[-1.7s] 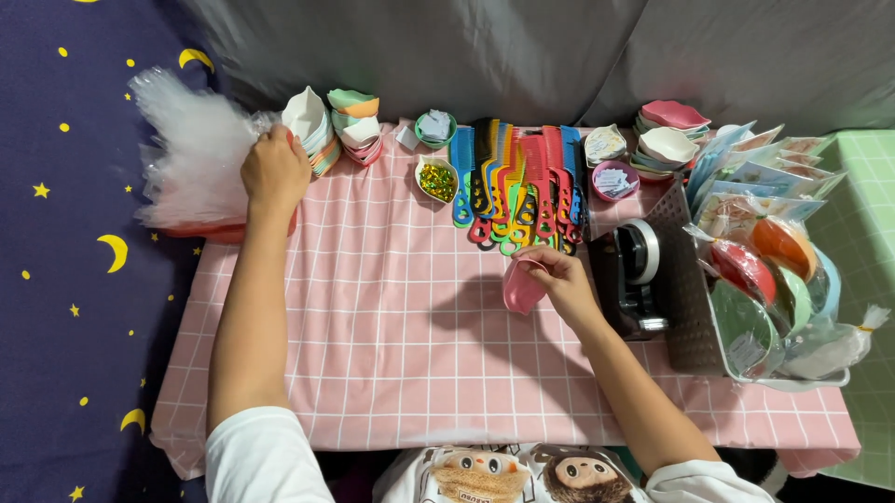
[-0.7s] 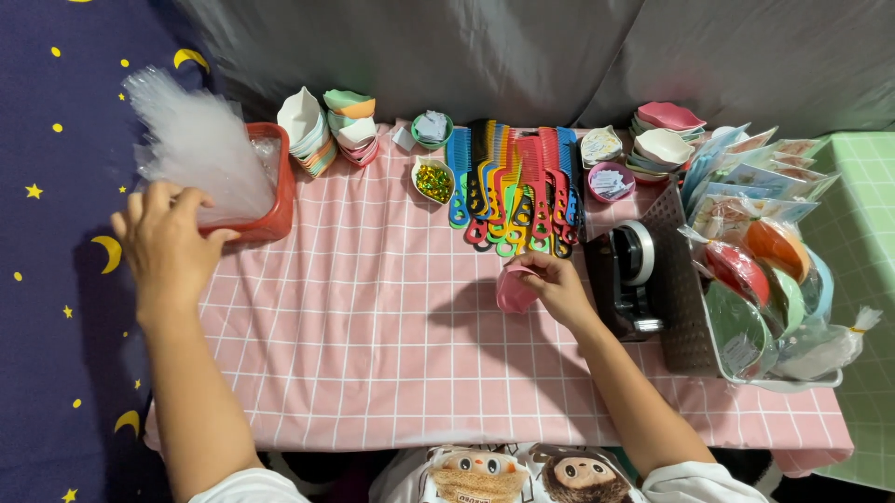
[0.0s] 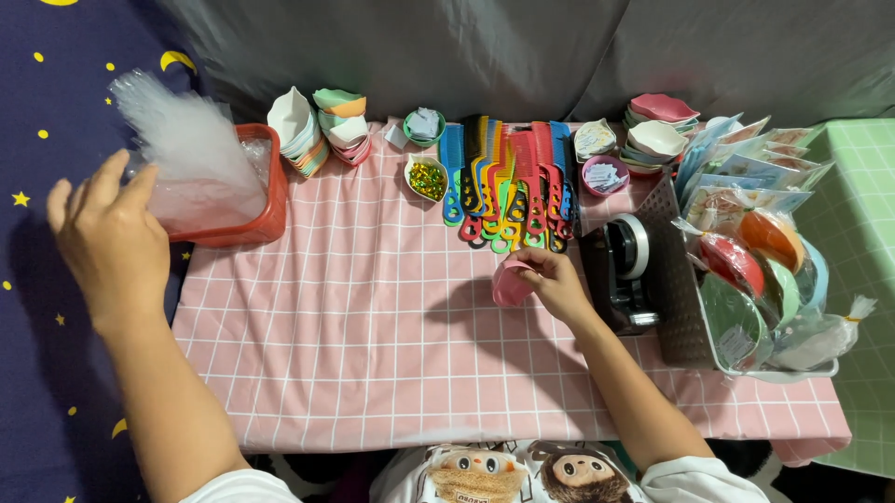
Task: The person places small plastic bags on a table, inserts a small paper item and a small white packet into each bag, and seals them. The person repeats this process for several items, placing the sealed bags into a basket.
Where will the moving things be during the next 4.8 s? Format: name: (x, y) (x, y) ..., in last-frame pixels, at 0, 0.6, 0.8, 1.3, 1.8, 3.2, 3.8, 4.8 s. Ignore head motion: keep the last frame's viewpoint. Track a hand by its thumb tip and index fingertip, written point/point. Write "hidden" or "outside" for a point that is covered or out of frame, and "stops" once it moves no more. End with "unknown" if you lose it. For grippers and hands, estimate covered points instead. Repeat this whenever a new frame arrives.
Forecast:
pink leaf-shaped dish: (510, 282) (528, 306) (512, 320) (520, 289) (534, 268) (520, 279) (520, 303) (530, 294)
small clear plastic bag: hidden (442, 279) (464, 298) (487, 240) (490, 251) (488, 277) (477, 311) (488, 313)
left hand: (132, 198)/(155, 168) (410, 225)/(424, 202) (458, 254)/(471, 230) (484, 220)/(471, 183) (482, 210)/(483, 190) (500, 239)/(487, 236) (501, 255)/(490, 257) (497, 252)/(490, 257)
right hand: (512, 267)/(506, 263) (518, 286)/(513, 287) (498, 305)/(491, 304) (515, 267)/(511, 262) (538, 247)/(537, 246) (524, 261)/(519, 255) (516, 292)/(509, 284) (521, 274)/(520, 271)

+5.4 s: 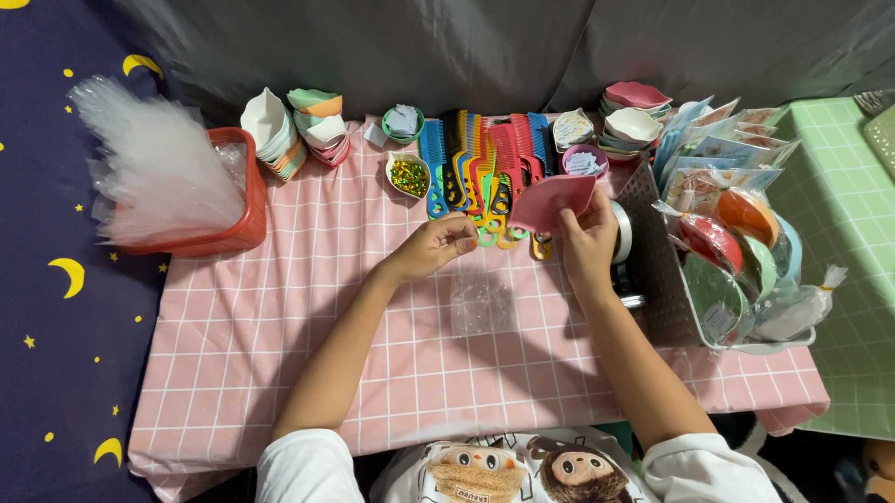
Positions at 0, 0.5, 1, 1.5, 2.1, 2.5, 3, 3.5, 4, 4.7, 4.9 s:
pink leaf-shaped dish: (551, 204) (501, 206) (497, 206) (489, 211) (487, 220) (456, 231) (418, 236) (421, 240) (421, 238) (445, 225) (458, 217)
small clear plastic bag: (481, 291) (468, 281) (469, 276) (464, 266) (470, 263) (458, 275) (430, 278) (433, 282) (431, 282) (448, 271) (456, 264)
small white paper label: hidden hidden hidden hidden hidden hidden hidden hidden (439, 128) (475, 160) (468, 175)
left hand: (478, 239)/(474, 246) (480, 243)/(475, 241) (477, 229)/(470, 226) (472, 220)/(460, 198) (476, 219)/(469, 194) (440, 232)/(440, 214) (402, 236)/(404, 244) (404, 239)/(407, 246) (403, 237)/(405, 241) (428, 224)/(430, 210) (443, 215)/(441, 197)
right hand: (560, 201)/(568, 194) (509, 200)/(509, 175) (509, 200)/(509, 173) (493, 207)/(495, 179) (493, 221)/(499, 181) (481, 196)/(479, 186) (413, 129)/(408, 126) (411, 123)/(411, 124) (437, 131)/(434, 125) (483, 164)/(481, 139) (475, 174)/(470, 158)

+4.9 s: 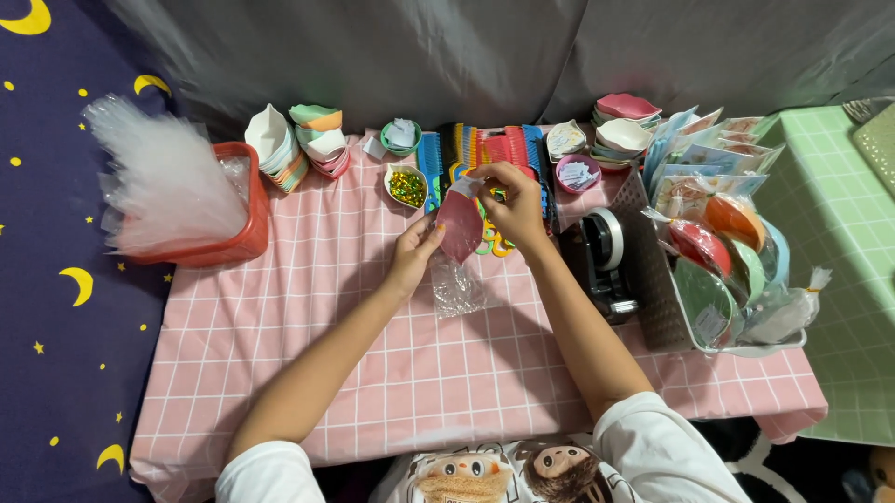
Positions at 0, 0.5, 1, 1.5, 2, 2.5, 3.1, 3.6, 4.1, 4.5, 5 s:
pink leaf-shaped dish: (459, 226) (463, 226) (463, 228) (463, 231) (462, 227) (461, 246) (466, 258) (462, 258) (462, 250) (472, 257) (489, 262)
small clear plastic bag: (457, 272) (462, 267) (467, 273) (466, 275) (459, 266) (459, 262) (462, 261) (460, 258) (460, 250) (469, 257) (486, 263)
small white paper label: (467, 186) (459, 213) (462, 230) (463, 236) (462, 231) (461, 252) (465, 262) (462, 262) (460, 253) (469, 261) (486, 265)
left hand: (443, 224)/(442, 208) (453, 226)/(449, 204) (448, 233)/(445, 215) (440, 232)/(438, 215) (443, 229)/(450, 220) (446, 228)/(449, 214) (452, 225)/(455, 205) (446, 226)/(453, 207) (434, 220)/(446, 204) (469, 228)/(465, 203) (489, 230)/(487, 216)
right hand: (474, 185)/(469, 169) (471, 205)/(466, 207) (464, 213)/(461, 211) (474, 228)/(456, 188) (478, 219)/(464, 180) (468, 225)/(456, 205) (468, 225)/(468, 217) (473, 212)/(481, 221) (469, 222)/(462, 212) (473, 228)/(466, 221) (499, 219)/(484, 224)

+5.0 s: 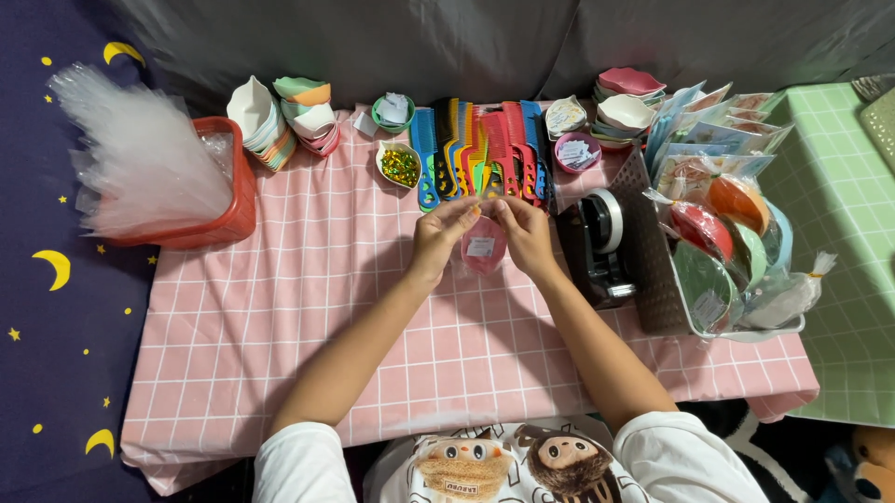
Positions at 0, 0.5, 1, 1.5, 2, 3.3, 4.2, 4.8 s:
pink leaf-shaped dish: (482, 245) (475, 261) (469, 265) (475, 262) (467, 261) (468, 258) (470, 282) (451, 290)
small clear plastic bag: (480, 246) (475, 261) (470, 265) (476, 263) (470, 262) (471, 259) (468, 284) (450, 290)
small white paper label: (480, 247) (475, 264) (469, 265) hidden hidden hidden (463, 291) (446, 300)
left hand: (483, 212)/(480, 197) (473, 218)/(474, 212) (472, 218)/(473, 214) (473, 221)/(473, 216) (478, 222)/(481, 218) (476, 229)/(466, 205) (470, 243)/(481, 236) (458, 251)/(457, 248)
right hand: (493, 200)/(478, 205) (483, 215)/(477, 228) (475, 225)/(470, 236) (487, 218)/(479, 222) (475, 229)/(482, 237) (474, 223)/(471, 228) (462, 232)/(453, 233) (434, 178)/(430, 174)

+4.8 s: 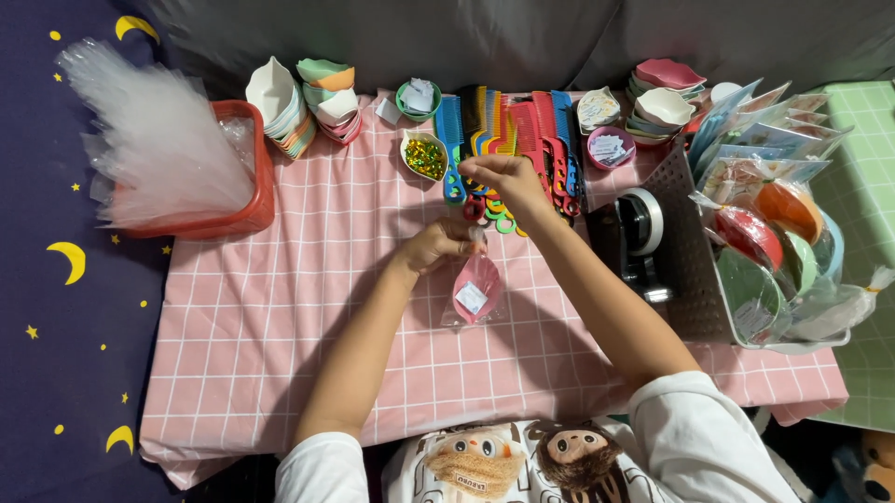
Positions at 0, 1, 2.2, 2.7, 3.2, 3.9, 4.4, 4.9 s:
pink leaf-shaped dish: (477, 288) (461, 299) (488, 257) (493, 252) (492, 253) (495, 259) (486, 259) (494, 249)
small clear plastic bag: (475, 288) (457, 299) (487, 258) (493, 252) (492, 255) (495, 260) (486, 259) (494, 250)
small white paper label: (471, 298) (456, 304) (485, 267) (496, 260) (493, 263) (493, 267) (481, 267) (493, 257)
gold twist tie: hidden (425, 147) (489, 196) (489, 199) (489, 206) (487, 217) (483, 214) (489, 207)
left hand: (485, 248)/(484, 245) (475, 269)/(478, 267) (482, 213)/(480, 207) (480, 214)/(479, 206) (485, 213)/(482, 205) (489, 220)/(482, 201) (486, 217)/(473, 193) (487, 214)/(480, 200)
right hand: (464, 171)/(459, 167) (429, 151)/(430, 148) (491, 201)/(490, 183) (495, 209)/(495, 192) (493, 209)/(492, 192) (482, 227)/(490, 193) (485, 216)/(490, 210) (490, 206)/(494, 197)

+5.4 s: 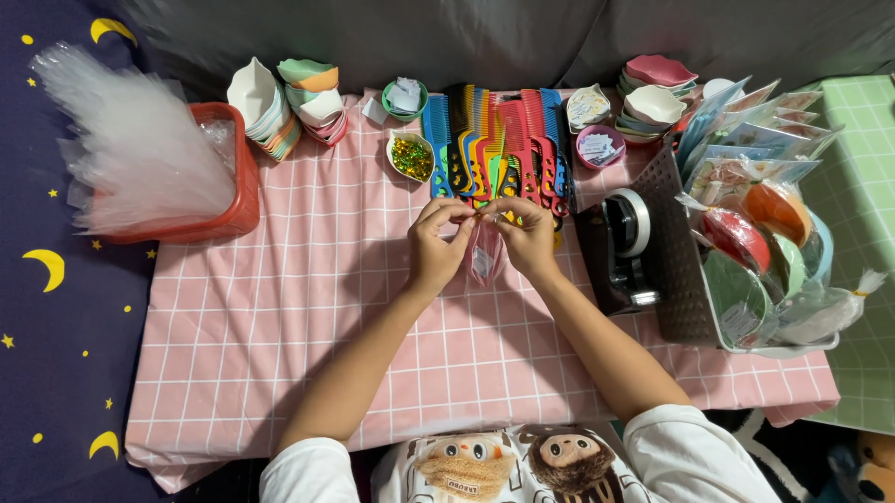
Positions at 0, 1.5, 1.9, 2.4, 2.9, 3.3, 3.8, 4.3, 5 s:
pink leaf-shaped dish: (484, 254) (490, 236) (492, 239) (494, 249) (495, 255) (489, 260) (485, 258) stops
gold twist tie: (477, 212) (486, 197) (485, 199) (491, 207) (488, 216) (486, 218) (486, 214) (478, 212) (479, 213)
left hand: (472, 218)/(474, 214) (481, 226)/(494, 209) (480, 229)/(491, 211) (482, 232)/(494, 213) (497, 228)/(487, 214) (490, 229)/(485, 230) (489, 221)/(484, 219) (475, 214)/(479, 207) (473, 214)/(478, 211)
right hand: (474, 216)/(478, 209) (492, 206)/(492, 193) (493, 203)/(492, 192) (488, 201)/(493, 194) (484, 210)/(488, 200) (487, 210)/(490, 216) (494, 202)/(492, 201) (481, 218)/(484, 205) (481, 219)/(482, 207)

